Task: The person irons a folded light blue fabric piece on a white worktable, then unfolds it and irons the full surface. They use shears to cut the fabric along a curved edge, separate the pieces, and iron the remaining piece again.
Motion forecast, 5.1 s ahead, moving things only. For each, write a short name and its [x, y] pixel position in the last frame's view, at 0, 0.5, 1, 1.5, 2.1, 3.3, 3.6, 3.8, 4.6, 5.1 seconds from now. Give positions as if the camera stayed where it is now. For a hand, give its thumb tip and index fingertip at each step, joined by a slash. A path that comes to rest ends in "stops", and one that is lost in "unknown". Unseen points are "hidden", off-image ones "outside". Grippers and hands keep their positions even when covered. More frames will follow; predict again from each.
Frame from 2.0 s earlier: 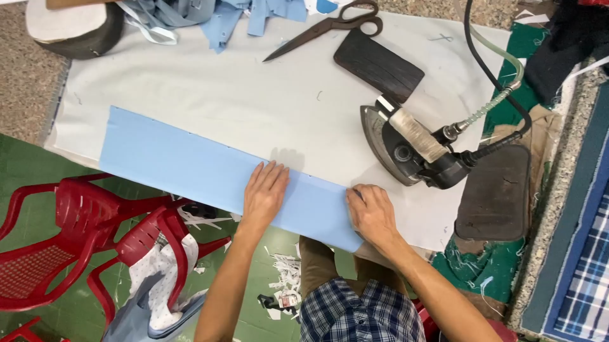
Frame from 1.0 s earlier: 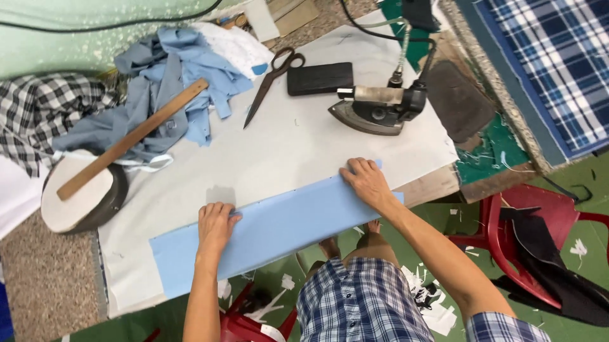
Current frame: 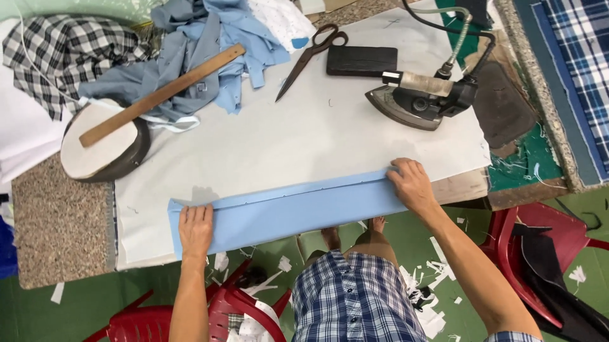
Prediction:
light blue folded fabric: [290, 213] [302, 209] [301, 199] [301, 199] [301, 199] [293, 205] [293, 208] [293, 208] [289, 215] [282, 217]
steam iron with hose: [419, 98] [419, 98] [415, 99] [431, 116] [439, 113] [422, 99] stops
left hand: [206, 210]/[209, 208] [199, 213]/[201, 201] [328, 167]/[322, 160] [394, 177]/[385, 162] [417, 187]/[395, 167] [398, 178]/[386, 161] [402, 178]/[388, 159] [403, 177]/[388, 158] [396, 185]/[372, 166] [412, 184]/[389, 163]
right hand: [391, 173]/[390, 175] [452, 147]/[440, 146] [400, 88]/[401, 70] [419, 110]/[424, 97] [427, 106]/[425, 89] [417, 170]/[415, 168] [414, 166]/[410, 163] [418, 162]/[414, 159] stops

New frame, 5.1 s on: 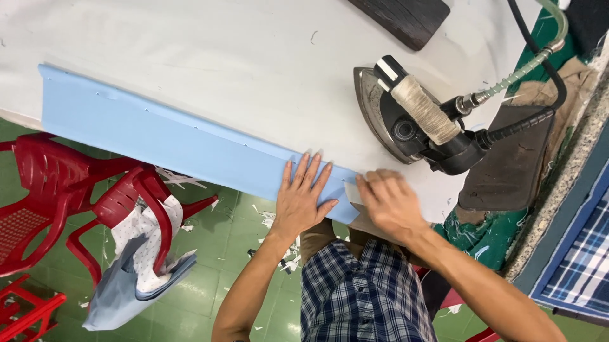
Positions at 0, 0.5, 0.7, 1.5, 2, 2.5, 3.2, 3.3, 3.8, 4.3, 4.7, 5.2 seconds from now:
steam iron with hose: [414, 117] [406, 131] [409, 169] [398, 191] [394, 188] [364, 173] [348, 168] [351, 168] [345, 164] [305, 149] stops
left hand: [341, 202]/[332, 164] [339, 199]/[331, 164] [339, 199]/[332, 164] [313, 179]/[299, 146] [305, 179]/[291, 144] [293, 172]/[279, 139] [255, 161]/[242, 127] [252, 163]/[241, 131] [250, 161]/[238, 130] [210, 137]/[196, 111] [205, 158]/[188, 125] [220, 162]/[204, 131]
right hand: [362, 186]/[360, 181] [381, 126]/[400, 97] [390, 180]/[408, 141] [388, 207]/[393, 180] [383, 204]/[386, 176] [352, 190]/[356, 162] [324, 183]/[333, 149] [327, 184]/[337, 149] [319, 178]/[337, 152] [276, 162]/[292, 139] stops

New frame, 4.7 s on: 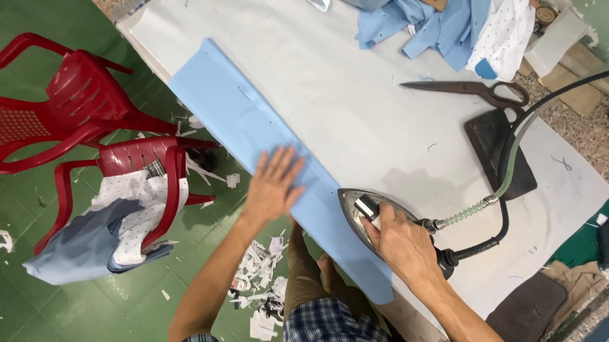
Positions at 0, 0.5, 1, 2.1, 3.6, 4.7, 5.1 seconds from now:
light blue folded fabric: [281, 176] [281, 176] [281, 176] [281, 176] [281, 176] [292, 182] [287, 182]
steam iron with hose: [387, 223] [388, 225] [362, 196] [381, 221] [361, 201] [391, 237] [370, 211]
left hand: [307, 188]/[307, 154] [313, 197]/[313, 165] [305, 184]/[305, 156] [310, 204]/[308, 174] [260, 136]/[249, 112] [293, 151]/[307, 145] [291, 148]/[304, 140]
right hand: [364, 223]/[386, 214] [363, 225]/[386, 211] [337, 193]/[358, 180] [357, 222]/[376, 222] [340, 200]/[357, 177] [367, 238]/[388, 216] [341, 207]/[364, 190]

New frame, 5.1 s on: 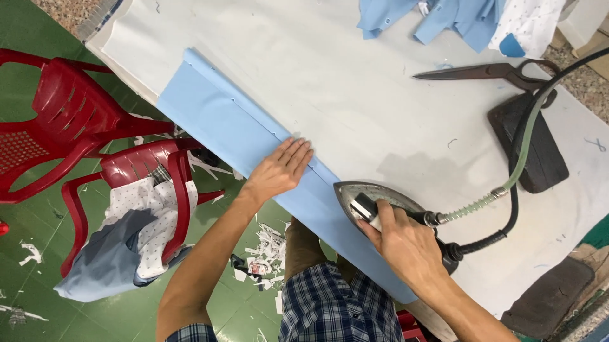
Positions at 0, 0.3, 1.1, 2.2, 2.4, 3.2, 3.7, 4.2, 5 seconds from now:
steam iron with hose: [388, 219] [369, 201] [367, 202] [345, 175] [344, 174] [331, 162] [336, 169] stops
dark rectangular pressing block: [528, 143] [528, 143] [528, 143] [528, 143] [528, 143] [528, 143] [526, 132] [489, 203] [382, 222]
left hand: [298, 158]/[312, 150] [264, 119]/[271, 109] [298, 169]/[297, 136] [246, 123]/[235, 91] [252, 138]/[241, 108] [277, 157]/[274, 125] [277, 195]/[253, 166] [309, 209]/[293, 180] [282, 180]/[274, 148]
right hand: [359, 224]/[382, 203] [344, 204]/[364, 186] [376, 239]/[375, 215] [324, 180]/[342, 158] [319, 182]/[337, 154] [302, 165]/[327, 153] [520, 155]/[564, 143] [478, 228]/[513, 214] [369, 243]/[381, 222]

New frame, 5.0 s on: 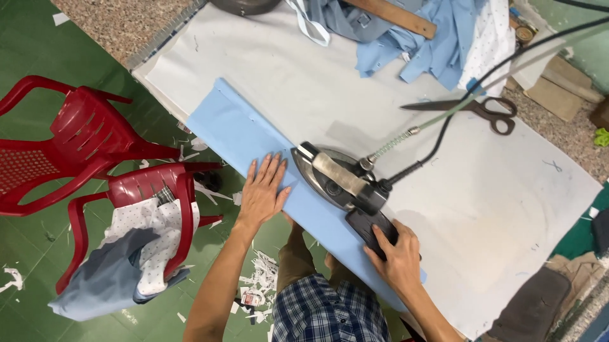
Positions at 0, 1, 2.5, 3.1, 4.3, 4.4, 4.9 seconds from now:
light blue folded fabric: [303, 201] [303, 201] [303, 201] [303, 201] [283, 177] [287, 182] [287, 182]
steam iron with hose: [338, 177] [333, 172] [305, 140] [307, 142] [270, 109] [270, 109] [277, 114]
left hand: [290, 187]/[284, 160] [275, 165]/[274, 138] [246, 129]/[243, 103] [248, 134]/[248, 107] [184, 104]/[187, 102] [193, 109]/[195, 108] [241, 135]/[234, 110]
right hand: [366, 247]/[376, 226] [328, 184]/[334, 156] [281, 136]/[302, 125] [283, 142]/[302, 126] [268, 135]/[272, 101] [284, 144]/[281, 117] [260, 117]/[275, 96]

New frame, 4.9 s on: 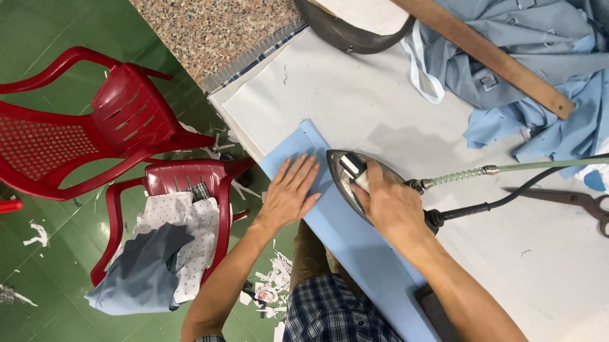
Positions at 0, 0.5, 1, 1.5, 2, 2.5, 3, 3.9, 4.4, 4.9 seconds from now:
steam iron with hose: [373, 187] [414, 247] [410, 244] [377, 195] [376, 195] [378, 197] [376, 192] [343, 153] [344, 156] [332, 144]
dark rectangular pressing block: [433, 312] [433, 312] [433, 312] [433, 312] [433, 312] [433, 312] [433, 312] [433, 312] [405, 270] [377, 227]
left hand: [322, 193]/[318, 164] [338, 209]/[342, 176] [338, 205]/[342, 176] [295, 153]/[286, 124] [317, 177]/[316, 142] [317, 175]/[318, 141] [316, 172]/[317, 139] [327, 192]/[317, 157] [465, 305]/[481, 308] [384, 238]/[394, 232]
right hand: [352, 186]/[372, 161] [397, 249]/[413, 224] [391, 247]/[411, 227] [356, 193]/[377, 180] [372, 234]/[387, 204] [355, 197]/[372, 171] [353, 194]/[375, 176] [320, 144]/[347, 136] [319, 139]/[342, 134] [303, 134]/[327, 129]

